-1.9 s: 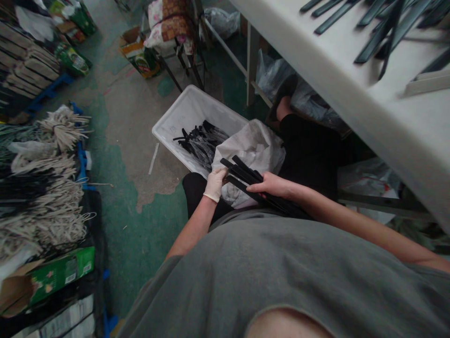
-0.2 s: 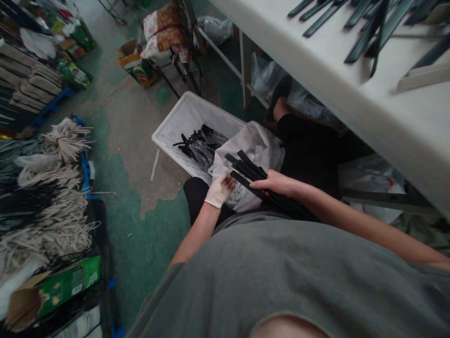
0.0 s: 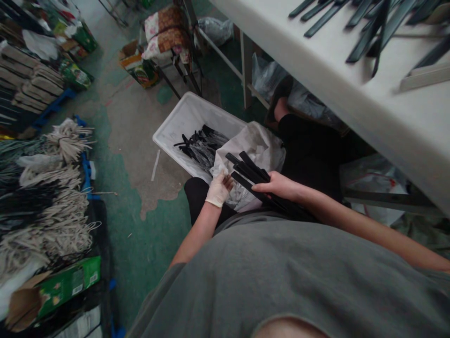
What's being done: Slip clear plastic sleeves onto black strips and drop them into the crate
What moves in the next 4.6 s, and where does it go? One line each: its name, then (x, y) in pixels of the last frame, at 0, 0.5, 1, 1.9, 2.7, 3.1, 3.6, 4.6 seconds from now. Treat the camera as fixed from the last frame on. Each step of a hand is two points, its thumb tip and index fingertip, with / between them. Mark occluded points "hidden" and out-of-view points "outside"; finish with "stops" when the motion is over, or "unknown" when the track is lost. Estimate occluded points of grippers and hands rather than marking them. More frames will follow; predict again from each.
bundle of black strips: (264, 183) (262, 185) (259, 176) (251, 178) (243, 179) (241, 178) (243, 177) (240, 170)
black strip: (244, 182) (243, 183) (252, 184) (235, 184) (229, 184) (228, 183) (236, 185) (227, 179)
clear plastic sleeve: (228, 177) (226, 172) (235, 171) (214, 168) (211, 171) (204, 170) (211, 173) (209, 169)
left hand: (225, 167)/(225, 174) (230, 168)/(227, 174) (244, 172)/(240, 178) (207, 165)/(222, 165) (209, 167)/(215, 166) (207, 166)/(210, 170) (224, 170)/(223, 176) (228, 173)/(224, 180)
right hand: (250, 190)/(261, 191) (248, 191)/(258, 192) (245, 184)/(256, 184) (243, 189)/(249, 188) (237, 186)/(241, 187) (233, 186)/(242, 187) (239, 189)/(248, 188) (235, 181)/(242, 181)

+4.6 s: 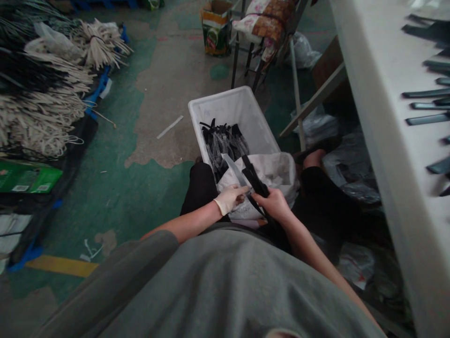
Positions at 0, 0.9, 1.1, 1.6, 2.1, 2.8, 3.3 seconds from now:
bundle of black strips: (262, 190) (264, 192) (266, 201) (270, 200) (283, 195) (302, 203) (314, 191)
black strip: (245, 189) (244, 187) (240, 183) (243, 183) (244, 186) (231, 173) (260, 181)
clear plastic sleeve: (233, 169) (236, 177) (232, 172) (235, 174) (239, 181) (231, 173) (258, 183)
left hand: (249, 184)/(239, 187) (252, 185)/(243, 188) (245, 177)/(235, 181) (250, 180)/(239, 183) (252, 185)/(247, 188) (206, 128)/(215, 127) (256, 191)/(256, 192)
right hand: (253, 196)/(257, 200) (255, 197)/(258, 200) (257, 204)/(263, 207) (257, 203)/(260, 207) (266, 197)/(263, 191) (289, 207)/(289, 215) (305, 182)/(290, 173)

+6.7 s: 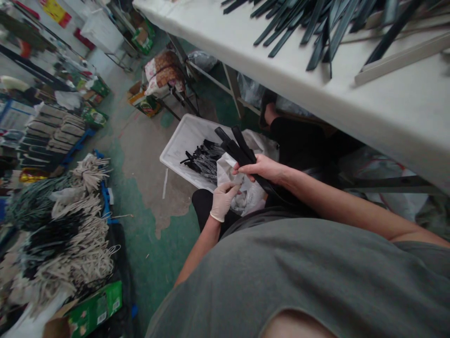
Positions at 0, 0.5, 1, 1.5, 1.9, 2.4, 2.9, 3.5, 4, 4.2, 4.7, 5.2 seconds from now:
bundle of black strips: (248, 162) (244, 167) (255, 166) (249, 163) (250, 169) (248, 172) (244, 175) (245, 164) (242, 172) (243, 173) (248, 173) (240, 171)
black strip: hidden hidden hidden hidden hidden hidden (228, 171) (227, 169) (226, 181) (227, 180) (227, 180) (218, 177)
clear plastic sleeve: (232, 178) (222, 168) (227, 163) (231, 179) (233, 177) (217, 166) (213, 166) (215, 173) (212, 178) (212, 177) (203, 177) (184, 175)
left hand: (241, 187)/(241, 186) (222, 167)/(225, 171) (226, 173)/(228, 169) (229, 182)/(233, 183) (234, 178)/(236, 183) (214, 164)/(217, 170) (213, 162)/(215, 164) (209, 170)/(212, 174) (212, 170)/(215, 175) (212, 170)/(215, 176) (214, 172)/(216, 177) (203, 171)/(205, 173)
right hand: (238, 172)/(235, 170) (235, 177)/(232, 171) (235, 167)/(234, 170) (237, 172)/(235, 165) (236, 171)/(237, 169) (235, 179)/(243, 179) (235, 185)/(238, 182) (233, 172)/(243, 174) (232, 180)/(239, 182) (234, 179)/(239, 182) (238, 181)/(242, 183) (232, 177)/(238, 179)

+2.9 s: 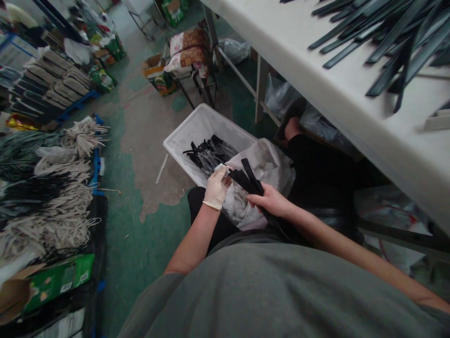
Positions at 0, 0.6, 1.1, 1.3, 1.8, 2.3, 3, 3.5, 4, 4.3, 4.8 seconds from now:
bundle of black strips: (257, 191) (262, 179) (255, 186) (256, 186) (261, 188) (253, 183) (247, 188) (247, 184) (247, 185) (249, 186) (251, 183)
black strip: (240, 180) (240, 178) (235, 190) (236, 189) (236, 189) (226, 183) (230, 187) stops
clear plastic sleeve: (224, 170) (223, 178) (220, 182) (220, 182) (210, 179) (190, 170) (209, 178) (211, 189) (205, 182) (210, 178) (211, 178)
left hand: (226, 166)/(226, 168) (218, 173)/(220, 178) (222, 174)/(223, 180) (222, 174)/(223, 180) (224, 177)/(223, 181) (211, 173)/(213, 174) (225, 178)/(228, 181) (221, 177)/(226, 181) (231, 182)/(229, 185) (228, 182)/(225, 189) (233, 181)/(229, 186)
right hand: (246, 198)/(249, 195) (246, 183)/(255, 188) (242, 191)/(249, 195) (244, 191)/(249, 195) (248, 193)/(251, 196) (243, 187)/(248, 192) (239, 191)/(245, 196) (239, 189)/(244, 193) (238, 189)/(244, 193) (239, 190)/(244, 194) (244, 188)/(248, 192)

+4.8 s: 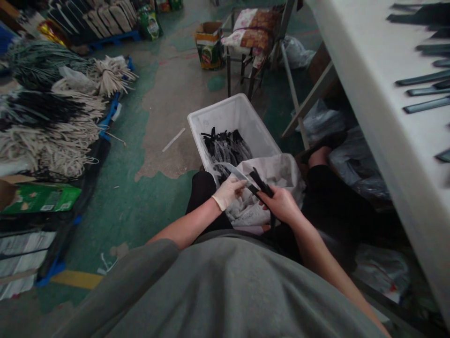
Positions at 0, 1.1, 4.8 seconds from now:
bundle of black strips: (267, 191) (284, 184) (294, 183)
clear plastic sleeve: (229, 169) (238, 178) hidden
right hand: (258, 193)/(260, 198) (268, 184)/(268, 188) (281, 174)/(278, 175)

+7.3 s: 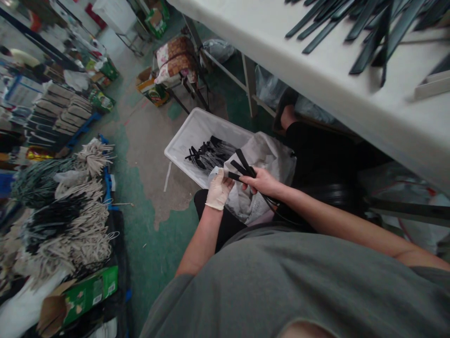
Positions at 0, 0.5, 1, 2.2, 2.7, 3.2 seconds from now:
bundle of black strips: (252, 176) (255, 182) (259, 183) (250, 188) (247, 184) (252, 198)
clear plastic sleeve: (220, 175) (218, 175) (199, 174) (210, 183) (224, 185) (222, 188)
black strip: (236, 177) (237, 181) (231, 182) (232, 190) (243, 191) (238, 195)
left hand: (222, 167)/(225, 172) (224, 170)/(224, 175) (211, 170)/(214, 173) (220, 179)/(225, 181) (228, 180)/(232, 181) (222, 182)/(227, 181)
right hand: (237, 179)/(243, 179) (248, 191)/(247, 188) (244, 192)/(250, 192) (240, 194)/(249, 195) (241, 193)/(249, 194) (255, 201)/(242, 199)

